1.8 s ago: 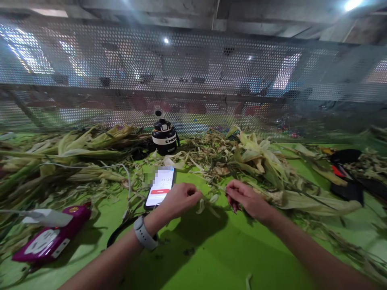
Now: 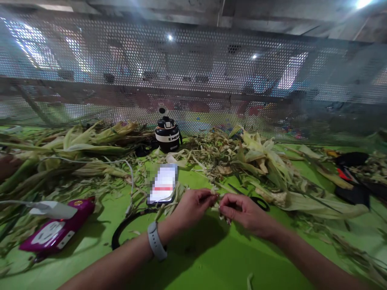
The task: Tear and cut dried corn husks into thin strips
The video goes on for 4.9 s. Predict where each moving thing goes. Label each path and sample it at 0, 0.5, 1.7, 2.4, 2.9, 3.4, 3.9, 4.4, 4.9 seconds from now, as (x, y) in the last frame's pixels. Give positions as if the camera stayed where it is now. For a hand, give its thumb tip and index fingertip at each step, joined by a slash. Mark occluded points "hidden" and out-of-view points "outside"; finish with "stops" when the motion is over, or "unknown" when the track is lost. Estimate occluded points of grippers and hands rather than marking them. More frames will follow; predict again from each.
small corn husk flower: (218, 201) (221, 199) (215, 189) (224, 200) (225, 201) (221, 201) (219, 204) (220, 193) (223, 197)
left hand: (216, 199)/(217, 207) (222, 208)/(221, 207) (217, 192)/(214, 183) (221, 202)/(219, 195) (223, 203)/(221, 199) (223, 199)/(218, 205) (224, 203)/(220, 208) (217, 193)/(215, 194) (221, 199)/(219, 202)
right hand: (217, 209)/(222, 215) (225, 196)/(227, 204) (223, 203)/(224, 206) (224, 196)/(225, 199) (222, 198)/(224, 203) (229, 206)/(224, 195) (225, 206)/(223, 206) (229, 192)/(228, 195) (222, 199)/(221, 200)

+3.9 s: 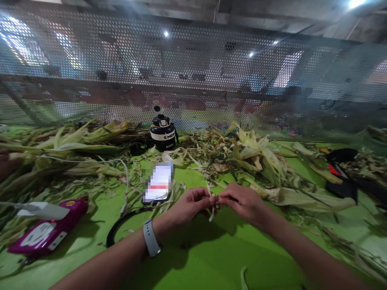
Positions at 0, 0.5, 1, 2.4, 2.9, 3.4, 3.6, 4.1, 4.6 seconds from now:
small corn husk flower: (213, 201) (215, 190) (218, 194) (214, 192) (216, 196) (215, 200) stops
left hand: (219, 200)/(215, 205) (212, 190)/(210, 191) (216, 195)/(214, 199) (216, 197)/(212, 191) (215, 196)/(214, 197) (215, 205)/(215, 197) (217, 207)/(214, 202) (219, 209)/(213, 204) (218, 205)/(212, 202)
right hand: (219, 202)/(217, 202) (224, 189)/(223, 192) (216, 196)/(216, 197) (221, 193)/(220, 197) (221, 196)/(220, 201) (221, 199)/(222, 204) (220, 203)/(222, 208) (222, 205)/(220, 211) (222, 200)/(225, 196)

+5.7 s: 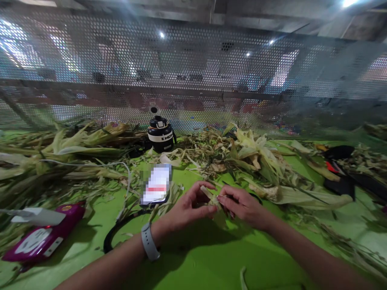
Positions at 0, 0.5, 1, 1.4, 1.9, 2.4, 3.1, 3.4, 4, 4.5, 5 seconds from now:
small corn husk flower: (215, 202) (216, 206) (216, 205) (216, 194) (215, 186) (211, 185) (213, 192) (210, 197) (215, 194) (213, 191) (213, 191)
left hand: (217, 209)/(214, 190) (216, 210)/(211, 201) (214, 213)/(212, 202) (210, 200)/(210, 185) (219, 200)/(225, 194) (213, 193)/(220, 196) (218, 197)/(214, 209) (222, 204)/(219, 214) (212, 196)/(213, 208) (213, 198)/(210, 210) (211, 201)/(210, 209)
right hand: (217, 198)/(224, 208) (217, 199)/(223, 209) (219, 200)/(226, 210) (222, 190)/(225, 200) (216, 190)/(218, 201) (209, 199)/(209, 213) (219, 198)/(212, 192) (218, 201)/(210, 198) (225, 198)/(213, 185) (218, 200)/(211, 188) (225, 189)/(219, 180)

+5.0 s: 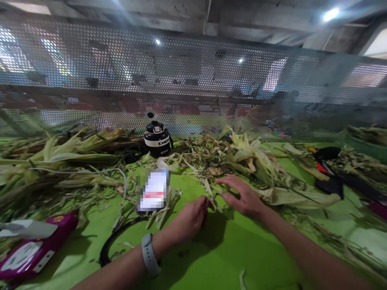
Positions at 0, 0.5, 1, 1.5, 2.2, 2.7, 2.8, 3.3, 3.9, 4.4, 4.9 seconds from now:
small corn husk flower: (210, 194) (197, 183) (198, 183) (197, 180) (194, 181) (192, 178) (192, 176) stops
left hand: (209, 204)/(208, 213) (202, 187)/(202, 195) (201, 187)/(204, 195) (200, 185)/(203, 193) (196, 183)/(198, 189) (193, 180)/(195, 184) (192, 179)/(194, 183) stops
right hand: (222, 192)/(216, 183) (218, 155)/(212, 154) (218, 157)/(211, 153) (221, 138)/(219, 140) (224, 175)/(213, 172) (223, 172)/(219, 172) (219, 176)/(213, 175) (215, 178)/(211, 177) (210, 172)/(206, 169) (213, 166)/(212, 165) (208, 169)/(209, 171)

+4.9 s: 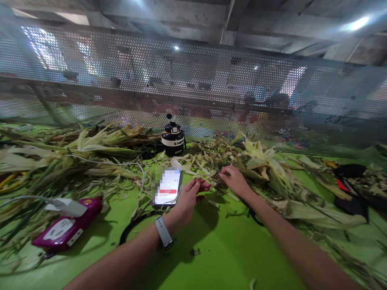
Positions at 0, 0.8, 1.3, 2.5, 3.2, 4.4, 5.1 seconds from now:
small corn husk flower: (203, 177) (212, 182) (214, 183) (213, 189) (200, 173) (215, 180) (206, 178)
thin corn husk strip: (219, 175) (220, 184) (226, 191) (212, 194) (206, 186) hidden hidden
left hand: (203, 179)/(205, 183) (215, 191)/(217, 193) (217, 196)/(217, 203) (203, 203)/(210, 208) (203, 178)/(200, 186) (215, 189)/(219, 196) (203, 185)/(207, 189)
right hand: (220, 173)/(221, 175) (222, 184)/(224, 188) (231, 190)/(233, 193) (217, 194)/(219, 199) (211, 189)/(214, 195) (223, 175)/(231, 182) (214, 189)/(211, 192)

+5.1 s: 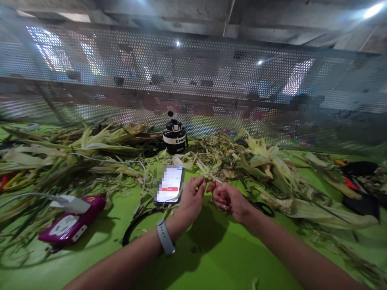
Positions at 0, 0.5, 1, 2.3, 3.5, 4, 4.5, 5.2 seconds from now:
small corn husk flower: (207, 176) (209, 177) (210, 182) (218, 189) (225, 209) (226, 208) (224, 214) (216, 208)
left hand: (205, 183)/(208, 187) (204, 186)/(210, 191) (207, 187)/(209, 195) (218, 198)/(219, 188) (218, 210)/(219, 212) (221, 213)/(222, 218) (227, 216)/(225, 221) (227, 215)/(221, 218)
right hand: (215, 187)/(212, 190) (208, 185)/(214, 195) (207, 189)/(215, 198) (218, 188)/(223, 194) (219, 205)/(224, 208) (225, 202)/(234, 209) (226, 210)/(232, 213) (214, 201)/(216, 201)

